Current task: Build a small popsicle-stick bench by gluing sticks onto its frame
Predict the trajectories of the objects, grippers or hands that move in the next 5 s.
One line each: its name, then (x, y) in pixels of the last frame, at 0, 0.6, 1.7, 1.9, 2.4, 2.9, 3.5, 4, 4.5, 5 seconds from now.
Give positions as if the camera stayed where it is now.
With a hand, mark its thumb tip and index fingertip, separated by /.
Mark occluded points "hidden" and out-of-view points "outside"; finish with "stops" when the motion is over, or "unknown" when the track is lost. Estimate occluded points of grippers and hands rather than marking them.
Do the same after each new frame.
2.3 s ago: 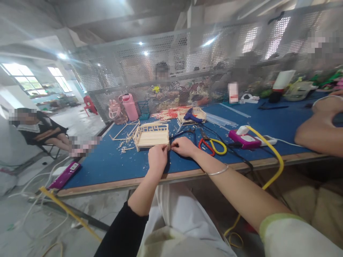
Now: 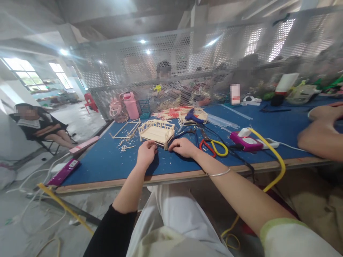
left hand: (155, 145)/(156, 142) (150, 142)/(153, 138) (152, 137)/(150, 141) (152, 138)/(150, 142) (147, 150)/(150, 150) (154, 152)/(150, 153) (153, 153)/(152, 153) (153, 154)/(150, 154) (152, 153)/(151, 154) (144, 150)/(147, 150)
right hand: (174, 149)/(168, 151) (170, 136)/(168, 131) (171, 146)/(173, 141) (178, 140)/(179, 138) (171, 142)/(170, 138) (170, 142)/(169, 142) (169, 143)/(169, 143) (178, 135)/(176, 133) (171, 143)/(169, 140) (176, 131)/(175, 132)

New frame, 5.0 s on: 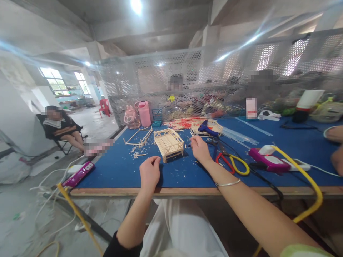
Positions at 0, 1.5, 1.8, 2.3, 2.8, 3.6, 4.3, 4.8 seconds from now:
left hand: (158, 158)/(160, 159) (165, 161)/(164, 163) (166, 161)/(165, 163) (161, 154)/(159, 149) (178, 148)/(178, 153) (179, 152)/(177, 156) stops
right hand: (191, 142)/(190, 142) (185, 155)/(182, 152) (183, 154)/(182, 150) (183, 146)/(182, 148) (180, 150)/(181, 151) (187, 159)/(187, 144) (184, 163)/(184, 147) (179, 153)/(177, 146)

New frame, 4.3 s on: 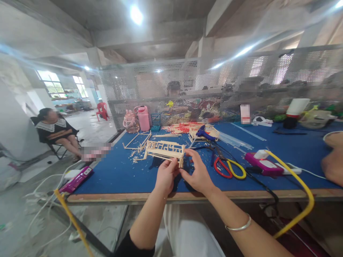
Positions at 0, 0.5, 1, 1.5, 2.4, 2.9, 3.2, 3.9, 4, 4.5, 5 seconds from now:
small wooden stick bench: (165, 151) (164, 152) (169, 140) (169, 154) (168, 153) (168, 153) (167, 153) (167, 149) (168, 149) (167, 151) (167, 147)
left hand: (179, 158)/(177, 160) (179, 156)/(176, 160) (178, 156)/(165, 146) (172, 156)/(165, 152) (166, 158)/(165, 153) (159, 155)/(162, 152) (158, 149)/(161, 152) (176, 160)/(169, 154) (167, 158)/(162, 152) (143, 151)/(149, 151) (148, 156)/(150, 154)
right hand: (184, 168)/(184, 152) (179, 158)/(177, 150) (176, 155)/(181, 155) (176, 157)/(180, 162) (172, 160)/(167, 153) (174, 164)/(170, 150) (172, 170)/(172, 161) (182, 157)/(182, 153) (181, 158)/(182, 153) (181, 160)/(182, 153) (183, 150)/(179, 145)

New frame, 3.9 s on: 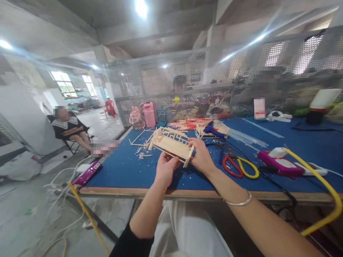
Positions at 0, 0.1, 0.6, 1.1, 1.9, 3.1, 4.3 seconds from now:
small wooden stick bench: (173, 145) (173, 145) (172, 147) (172, 143) (173, 140) (174, 145) (184, 141)
left hand: (181, 156)/(174, 150) (172, 154)/(167, 148) (148, 147)/(154, 147) (154, 152)/(155, 149) (179, 152)/(174, 148) (160, 157)/(156, 153) (176, 151)/(172, 151)
right hand: (188, 153)/(188, 149) (187, 154)/(188, 149) (186, 156)/(188, 149) (189, 146)/(185, 140) (184, 149)/(181, 140) (197, 143)/(193, 137) (173, 147)/(171, 148)

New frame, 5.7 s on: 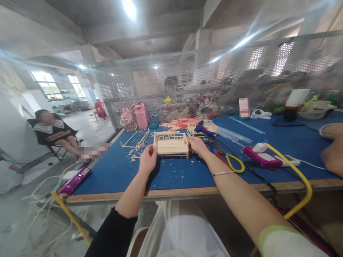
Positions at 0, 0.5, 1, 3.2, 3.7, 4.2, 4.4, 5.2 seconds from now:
small wooden stick bench: (172, 145) (169, 145) (169, 144) (175, 140) (174, 142) (174, 141) (174, 139) (164, 141)
left hand: (157, 150)/(156, 145) (156, 149)/(150, 140) (155, 147)/(148, 141) (150, 143)/(158, 144) (154, 144)/(159, 146) (155, 145)/(160, 144) (155, 145)/(162, 144) (171, 145)/(166, 144)

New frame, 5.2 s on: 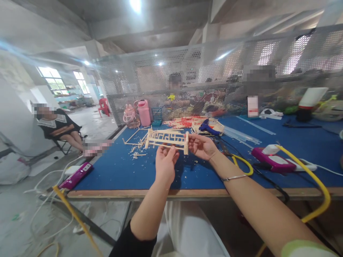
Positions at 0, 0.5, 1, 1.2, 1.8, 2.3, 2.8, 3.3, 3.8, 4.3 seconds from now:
small wooden stick bench: (168, 140) (164, 140) (174, 136) (178, 138) (174, 142) stops
left hand: (174, 144)/(169, 143) (171, 141)/(166, 143) (164, 148)/(164, 147) (164, 153)/(162, 148) (167, 161)/(160, 150) (167, 161)/(164, 160) (168, 161)/(168, 161) (170, 161)/(172, 147) (161, 148)/(160, 143) (169, 147)/(166, 147)
right hand: (191, 135)/(187, 136) (190, 135)/(189, 136) (184, 141)/(186, 136) (182, 143)/(185, 135) (175, 152)/(184, 131) (178, 157)/(180, 136) (179, 155)/(179, 140) (185, 152)/(181, 135) (188, 144)/(186, 140) (179, 150)/(177, 156)

